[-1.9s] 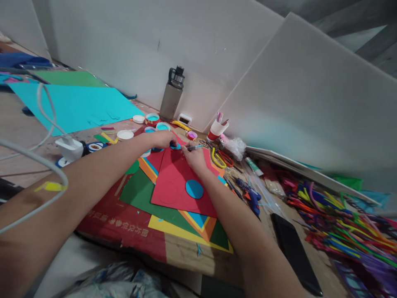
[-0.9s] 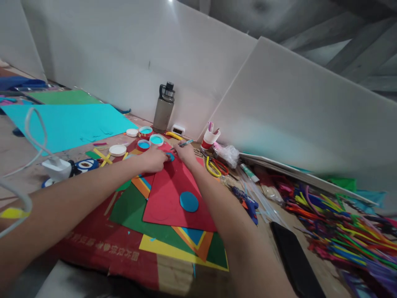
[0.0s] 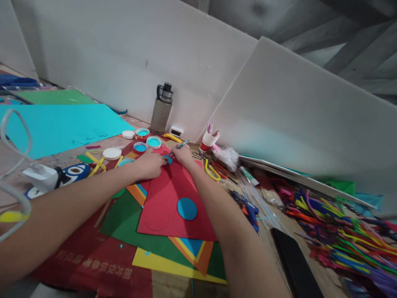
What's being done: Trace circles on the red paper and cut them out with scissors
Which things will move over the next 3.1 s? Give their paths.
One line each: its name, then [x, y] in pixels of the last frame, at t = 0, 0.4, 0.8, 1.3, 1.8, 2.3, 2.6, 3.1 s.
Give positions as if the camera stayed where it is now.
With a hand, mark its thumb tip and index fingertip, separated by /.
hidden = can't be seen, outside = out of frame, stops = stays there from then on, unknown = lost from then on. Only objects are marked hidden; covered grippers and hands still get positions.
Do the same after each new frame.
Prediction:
light blue pen: [181, 145] [185, 148] [187, 150] [181, 146] [169, 142] [164, 141] [166, 140] [177, 142]
left hand: [159, 168]/[168, 167] [159, 168]/[169, 165] [161, 169]/[167, 164] [164, 172]/[164, 169] [163, 172]/[161, 168] [163, 172]/[161, 171] [163, 173]/[160, 171] [162, 171]/[164, 167]
right hand: [172, 149]/[172, 152] [176, 152]/[176, 154] [178, 154]/[178, 157] [174, 149]/[172, 153] [165, 147]/[164, 149] [158, 148]/[158, 151] [160, 148]/[160, 151] [170, 148]/[169, 153]

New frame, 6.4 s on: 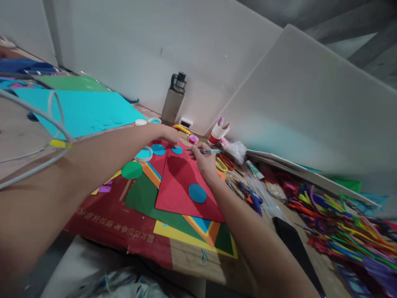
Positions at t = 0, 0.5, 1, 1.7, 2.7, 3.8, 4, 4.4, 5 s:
light blue pen: [206, 151] [223, 170] [229, 171] [210, 183] [217, 180] [224, 175] [225, 174] [228, 175] [243, 168]
blue paper circle: [177, 150] [179, 147] [176, 133] [168, 124] [161, 132] [199, 161] [200, 170] [184, 141] [161, 99]
blue paper circle: [197, 194] [197, 194] [197, 194] [198, 191] [202, 185] [207, 171] [211, 171] [211, 169] [224, 160]
left hand: [183, 140]/[182, 139] [180, 152]/[180, 147] [180, 134]/[177, 133] [170, 121]/[172, 121] [160, 129]/[165, 124] [197, 156]/[203, 154] [197, 169]/[205, 168] [215, 227]/[217, 242] [160, 99]/[157, 93]
right hand: [193, 145]/[193, 150] [209, 160]/[208, 165] [217, 160]/[212, 163] [198, 195]/[195, 177] [202, 181]/[203, 175] [212, 165]/[215, 164] [212, 165]/[216, 164] [215, 163]/[218, 163] [232, 157]/[232, 156]

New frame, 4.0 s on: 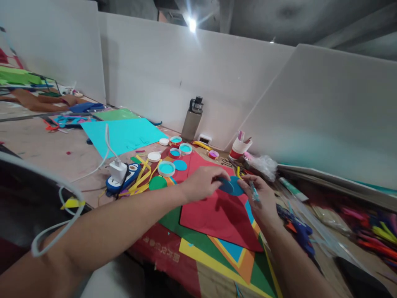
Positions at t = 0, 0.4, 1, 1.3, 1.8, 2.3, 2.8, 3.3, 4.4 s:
light blue pen: [254, 190] [257, 191] [276, 184] [261, 186] [252, 188] [244, 190] [231, 196] [231, 196] [227, 193]
blue paper circle: [225, 184] [207, 155] [184, 119] [179, 131] [183, 139] [182, 137] [175, 131] [181, 134] hidden
blue paper circle: [236, 186] [236, 184] [251, 175] [239, 180] [232, 183] [224, 190] [219, 195] stops
left hand: [221, 183]/[230, 182] [248, 250]/[254, 270] [184, 119]/[181, 115] [177, 127]/[175, 126] [181, 138]/[178, 135] [179, 137]/[178, 133] [173, 132]/[170, 128] [178, 134]/[175, 131] unknown
right hand: [238, 179]/[241, 179] [241, 178]/[245, 178] [260, 171]/[260, 170] [248, 174]/[248, 174] [239, 177]/[241, 177] [229, 181]/[230, 182] [223, 187]/[223, 186] [222, 190]/[222, 187] [220, 188]/[220, 185]

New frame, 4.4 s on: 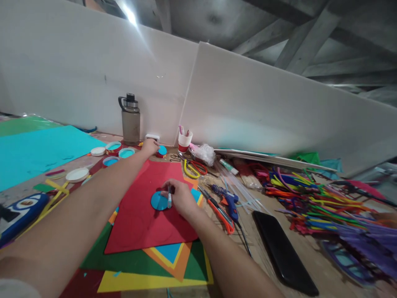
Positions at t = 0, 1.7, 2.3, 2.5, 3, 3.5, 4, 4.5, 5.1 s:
light blue pen: [169, 197] [169, 195] [182, 178] [178, 183] [175, 189] [176, 187] [175, 188] [189, 183] [184, 187]
blue paper circle: hidden hidden [172, 169] [170, 174] [166, 179] [166, 183] [167, 184] [169, 178] [167, 183]
red bottle cap with pink lining: hidden hidden [167, 168] [165, 174] [164, 180] [167, 185] [167, 185] [168, 182] [167, 186]
right hand: [162, 194]/[162, 190] [162, 190]/[162, 188] [179, 172]/[177, 164] [175, 176]/[172, 167] [171, 180]/[168, 173] [172, 180]/[168, 174] [171, 180]/[166, 174] [175, 174]/[180, 172] [172, 176]/[177, 174]

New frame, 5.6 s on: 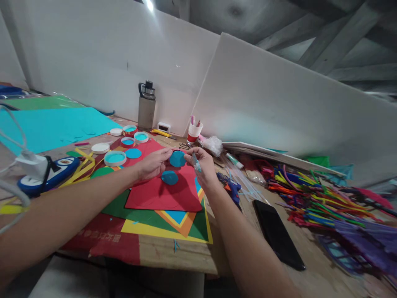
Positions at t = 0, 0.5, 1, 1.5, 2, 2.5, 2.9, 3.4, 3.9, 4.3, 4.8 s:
light blue pen: [196, 162] [190, 166] [188, 162] [189, 165] [185, 166] [184, 166] [180, 170] [178, 171] [179, 171] [184, 167] [187, 164]
blue paper circle: [177, 158] [177, 160] [176, 159] [178, 160] [177, 162] [167, 156] [129, 137] [128, 139] [127, 139] [125, 139] [121, 138]
red bottle cap with pink lining: [177, 161] [177, 161] [176, 160] [179, 161] [177, 163] [168, 158] [129, 140] [128, 141] [127, 141] [125, 141] [121, 141]
left hand: [174, 150]/[180, 152] [184, 160]/[184, 155] [182, 161]/[183, 156] [183, 165]/[186, 159] [180, 164]/[182, 160] [170, 156]/[170, 151] [127, 135]/[128, 133] [126, 137]/[125, 136] [125, 137]/[124, 135] [138, 129]/[139, 127] [174, 189]/[173, 177]
right hand: [184, 153]/[189, 153] [184, 156]/[185, 155] [183, 155]/[186, 151] [183, 156]/[185, 153] [180, 160]/[182, 155] [178, 159]/[180, 156] [174, 162]/[175, 161] [172, 165]/[173, 163] [172, 164]/[174, 163] [176, 162]/[177, 161] [183, 160]/[182, 159]

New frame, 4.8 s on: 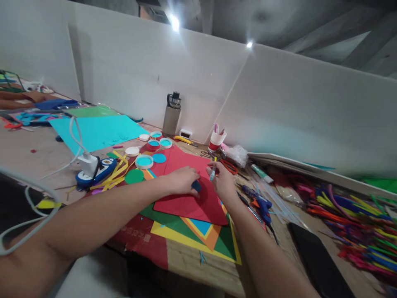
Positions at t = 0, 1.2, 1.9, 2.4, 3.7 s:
light blue pen: [213, 171] [206, 177] [159, 184] [142, 181] [140, 183]
blue paper circle: [196, 186] [164, 154] [158, 158] [158, 158] hidden
red paper sheet: [191, 185] [191, 185] [191, 185] [189, 181] [202, 171]
left hand: [198, 195]/[196, 183] [167, 159]/[165, 156] [167, 132]/[168, 134] [170, 140]/[170, 142] [182, 140]/[177, 142]
right hand: [208, 167]/[207, 166] [203, 170]/[201, 168] [165, 177]/[159, 170] [152, 179]/[151, 169] [226, 167]/[226, 164]

